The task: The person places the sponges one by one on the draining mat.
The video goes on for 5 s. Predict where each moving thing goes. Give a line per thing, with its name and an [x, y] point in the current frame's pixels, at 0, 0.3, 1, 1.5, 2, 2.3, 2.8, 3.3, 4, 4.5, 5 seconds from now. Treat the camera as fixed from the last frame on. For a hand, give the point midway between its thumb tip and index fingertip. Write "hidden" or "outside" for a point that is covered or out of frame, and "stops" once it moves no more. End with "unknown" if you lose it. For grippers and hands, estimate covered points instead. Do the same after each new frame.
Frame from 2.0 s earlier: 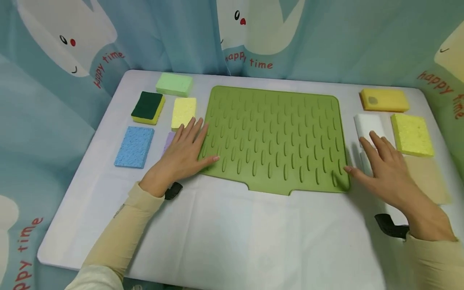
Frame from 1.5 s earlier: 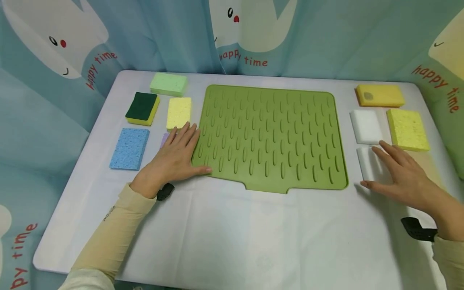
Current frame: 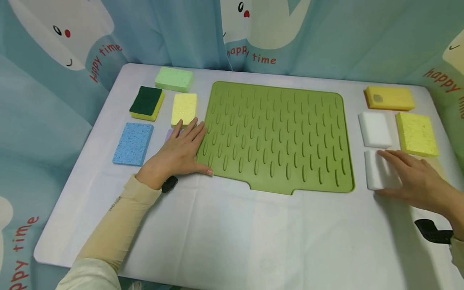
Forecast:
white sponge: [383, 170] [379, 169] [355, 160] [330, 154] [308, 149] [290, 147] [262, 147] [245, 148] [227, 149] [218, 147] [215, 147]
right hand: [389, 173] [384, 170] [361, 163] [336, 156] [313, 152] [295, 151] [266, 150] [250, 151] [231, 151] [222, 150] [223, 150]

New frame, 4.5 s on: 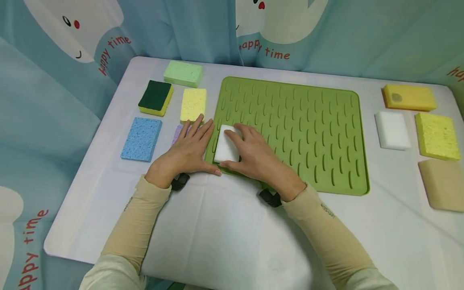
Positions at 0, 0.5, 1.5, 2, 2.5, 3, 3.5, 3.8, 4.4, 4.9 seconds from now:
right hand: [232, 148] [233, 148] [242, 145] [270, 140] [303, 136] [345, 139] [381, 148] [408, 153] [436, 165] [442, 170]

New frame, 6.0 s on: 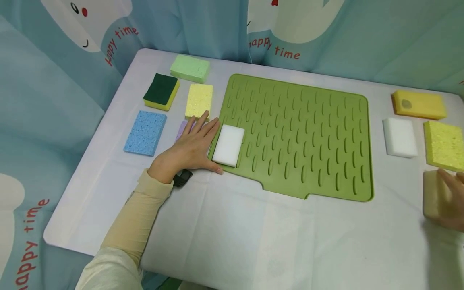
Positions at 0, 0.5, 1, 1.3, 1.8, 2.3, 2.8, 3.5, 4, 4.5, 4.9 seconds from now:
tan sponge: hidden [442, 194] [428, 188] [414, 181] [396, 170] [375, 165] [348, 156] [324, 153] [305, 153] [288, 154] [275, 154]

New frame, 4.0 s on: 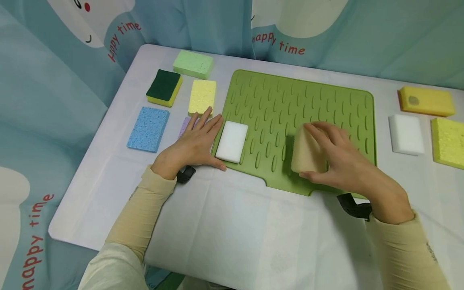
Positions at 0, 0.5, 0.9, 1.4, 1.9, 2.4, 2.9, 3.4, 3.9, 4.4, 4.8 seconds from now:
tan sponge: [310, 150] [291, 151] [278, 151] [266, 147] [260, 147] stops
right hand: [312, 150] [293, 151] [281, 149] [267, 147] [263, 146] [262, 148] [276, 137] [320, 129] [369, 128] [389, 128] [395, 131]

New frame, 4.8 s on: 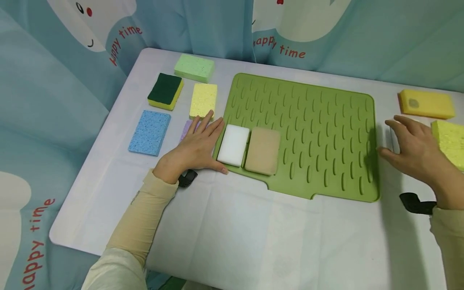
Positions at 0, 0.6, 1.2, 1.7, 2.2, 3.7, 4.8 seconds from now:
white sponge: [408, 136] [408, 136] [407, 137] [406, 136] [405, 135] [388, 142] [343, 154]
right hand: [397, 134] [406, 135] [410, 140] [412, 136] [415, 134] [393, 138] [348, 154]

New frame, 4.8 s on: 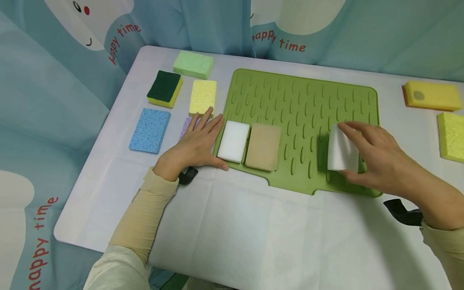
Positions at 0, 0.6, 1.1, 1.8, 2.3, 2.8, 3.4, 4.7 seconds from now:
white sponge: [344, 149] [325, 152] [305, 155] [293, 153] stops
right hand: [350, 150] [329, 154] [309, 155] [298, 154] [296, 155] [304, 154] [340, 141] [403, 133]

